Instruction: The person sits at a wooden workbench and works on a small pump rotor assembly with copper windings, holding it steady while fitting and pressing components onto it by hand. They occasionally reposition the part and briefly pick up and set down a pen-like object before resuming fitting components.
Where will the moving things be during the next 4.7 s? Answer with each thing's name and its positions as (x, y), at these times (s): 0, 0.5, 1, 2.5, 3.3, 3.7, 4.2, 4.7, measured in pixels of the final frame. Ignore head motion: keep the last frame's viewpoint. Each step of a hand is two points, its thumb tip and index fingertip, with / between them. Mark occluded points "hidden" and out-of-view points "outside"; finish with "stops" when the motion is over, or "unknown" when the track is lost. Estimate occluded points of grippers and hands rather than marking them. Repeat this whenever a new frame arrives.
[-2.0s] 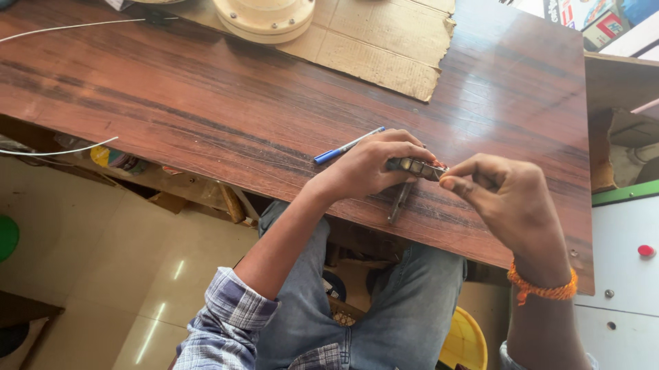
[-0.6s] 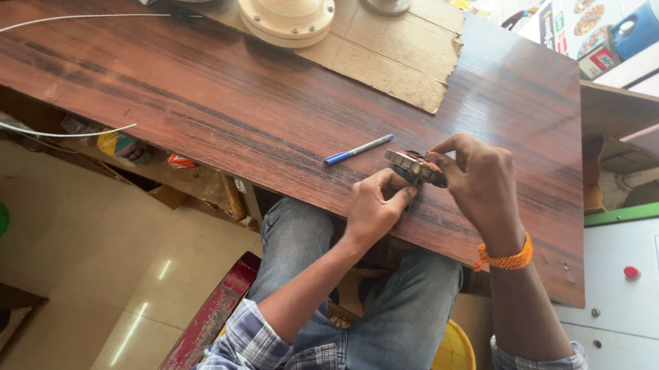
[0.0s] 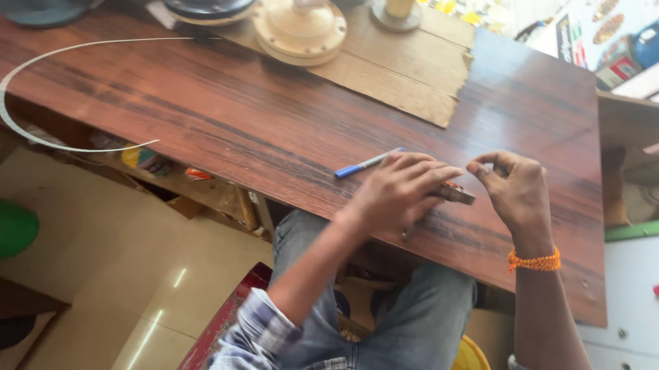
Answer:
left hand: (437, 199)/(451, 173) (428, 201)/(451, 179) (425, 201)/(455, 175) (434, 200)/(430, 204) (435, 203)/(454, 172) (434, 201)/(453, 178) (433, 198)/(450, 180) (424, 213)/(448, 180)
right hand: (472, 165)/(476, 164) (460, 202)/(459, 196) (436, 222)/(433, 217) (449, 165)/(447, 160) (474, 200)/(472, 197) (451, 211)/(454, 204) (441, 220)/(437, 216) (434, 224)/(434, 222)

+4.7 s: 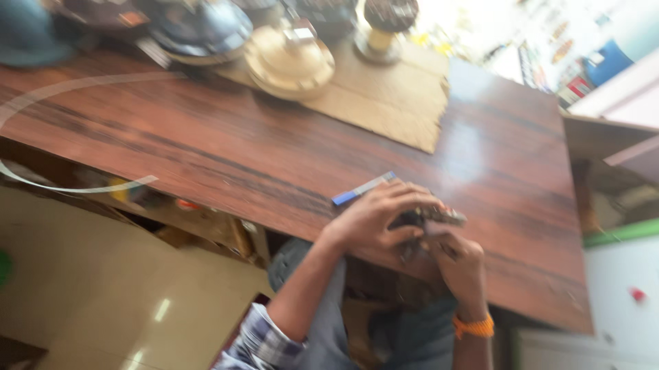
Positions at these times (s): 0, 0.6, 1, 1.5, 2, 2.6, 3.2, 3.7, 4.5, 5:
round metal rotor with copper windings: (432, 215) (428, 212) (428, 211) (423, 212) (421, 207) (429, 210) (427, 210) (424, 208) (422, 206) (431, 208)
left hand: (418, 235)/(438, 202) (406, 239)/(422, 203) (405, 239)/(420, 202) (396, 241)/(413, 205) (382, 249)/(403, 243) (416, 260)/(429, 237) (419, 245)/(422, 235) (415, 227)/(414, 228) (427, 225)/(425, 230) (432, 222)/(427, 225)
right hand: (426, 244)/(427, 241) (412, 250)/(410, 243) (406, 251)/(407, 243) (403, 256)/(404, 248) (408, 252)/(413, 254) (420, 266)/(426, 262) (440, 243)/(446, 241) (442, 196)/(445, 191) (436, 197)/(437, 192) (449, 193)/(451, 190)

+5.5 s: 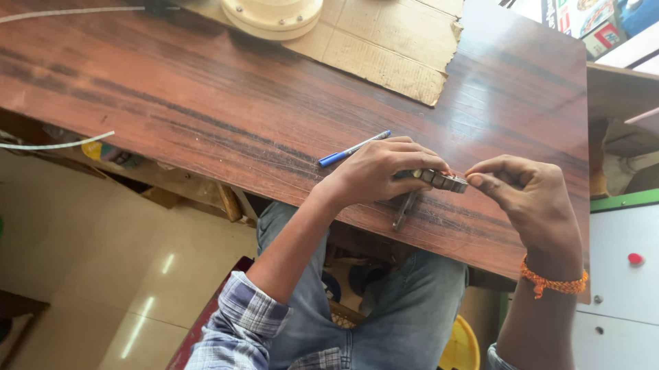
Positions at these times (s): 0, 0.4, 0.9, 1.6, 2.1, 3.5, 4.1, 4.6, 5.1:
left hand: (428, 191)/(446, 165) (424, 192)/(445, 163) (421, 188)/(451, 169) (422, 186)/(448, 169) (401, 201)/(432, 196) (429, 189)/(437, 162) (419, 191)/(442, 146) (422, 191)/(431, 165) (444, 157)/(425, 160)
right hand: (475, 178)/(471, 173) (446, 195)/(451, 187) (459, 183)/(456, 173) (436, 200)/(431, 194) (417, 208)/(412, 201) (462, 158)/(461, 155) (454, 181)/(456, 176) (460, 172)/(458, 168) (428, 201)/(428, 192)

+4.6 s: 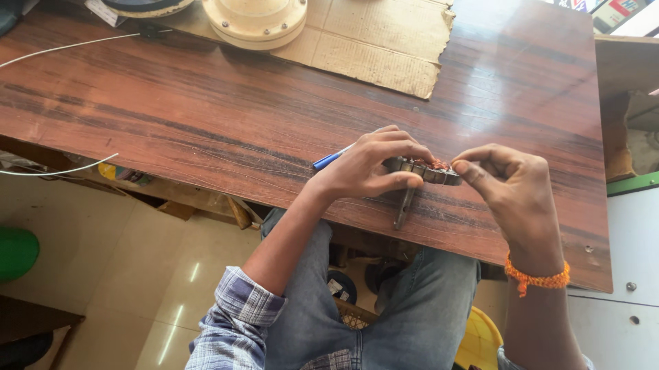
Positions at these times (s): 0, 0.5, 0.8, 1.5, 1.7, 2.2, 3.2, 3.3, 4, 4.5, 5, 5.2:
round metal rotor with copper windings: (426, 171) (432, 172) (433, 172) (420, 162) (410, 159) (424, 160) (424, 167) (423, 167) (427, 166) (418, 161) (410, 161) (417, 160)
left hand: (420, 187)/(428, 159) (442, 150)/(425, 154) (431, 178)/(437, 163) (417, 198)/(409, 194) (411, 184)/(408, 184) (421, 171)/(408, 167) (415, 174)/(432, 155) (414, 175)/(436, 154) (402, 184)/(445, 177) (398, 204)/(407, 197) (406, 187)/(405, 179) (409, 179)/(407, 173)
right hand: (457, 164)/(456, 160) (427, 196)/(426, 187) (425, 198)/(422, 194) (442, 198)/(445, 193) (426, 155)/(428, 148) (446, 140)/(447, 140) (438, 183)/(434, 173) (442, 180)/(439, 171) (416, 193)/(416, 189) (427, 218)/(425, 210) (424, 161)/(428, 155) (431, 141)/(432, 134)

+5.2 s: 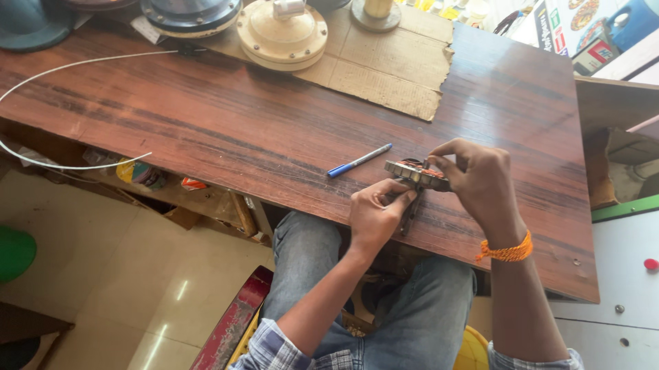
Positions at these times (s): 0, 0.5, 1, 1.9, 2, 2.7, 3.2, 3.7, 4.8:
round metal rotor with copper windings: (420, 175) (425, 176) (427, 185) (435, 191) (435, 193) (424, 191) (416, 183) (416, 173) (433, 177)
left hand: (413, 192)/(411, 186) (429, 192)/(419, 189) (422, 197)/(436, 173) (428, 206)/(441, 182) (424, 209)/(440, 184) (412, 209)/(425, 183) (411, 196)/(409, 173) (414, 184)/(412, 161) (424, 220)/(436, 208)
right hand: (433, 157)/(434, 152) (449, 162)/(452, 159) (457, 187)/(453, 180) (424, 238)/(424, 227) (421, 243)/(424, 229) (393, 248)/(393, 238) (396, 226)/(395, 216) (398, 208)/(396, 202) (436, 220)/(436, 223)

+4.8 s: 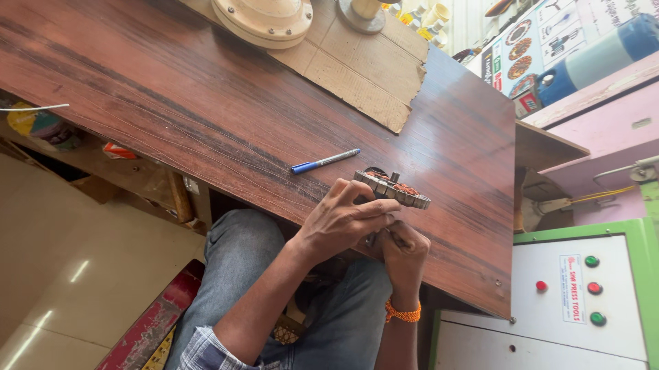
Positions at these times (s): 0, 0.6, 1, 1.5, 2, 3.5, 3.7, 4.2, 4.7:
round metal rotor with copper windings: (392, 189) (394, 189) (390, 189) (396, 189) (404, 197) (398, 195) (392, 189) stops
left hand: (377, 229)/(391, 219) (380, 224)/(387, 220) (389, 215)/(387, 210) (393, 202)/(387, 202) (405, 211)/(419, 183) (383, 234)/(404, 219) (383, 231)/(383, 224) (387, 219)/(390, 211) (392, 205)/(388, 197)
right hand: (385, 229)/(385, 233) (402, 243)/(401, 232) (417, 212)/(419, 203) (416, 169)/(417, 166) (439, 180)/(438, 181) (386, 231)/(385, 227) (395, 247)/(393, 234) (415, 240)/(415, 226) (417, 173)/(416, 167)

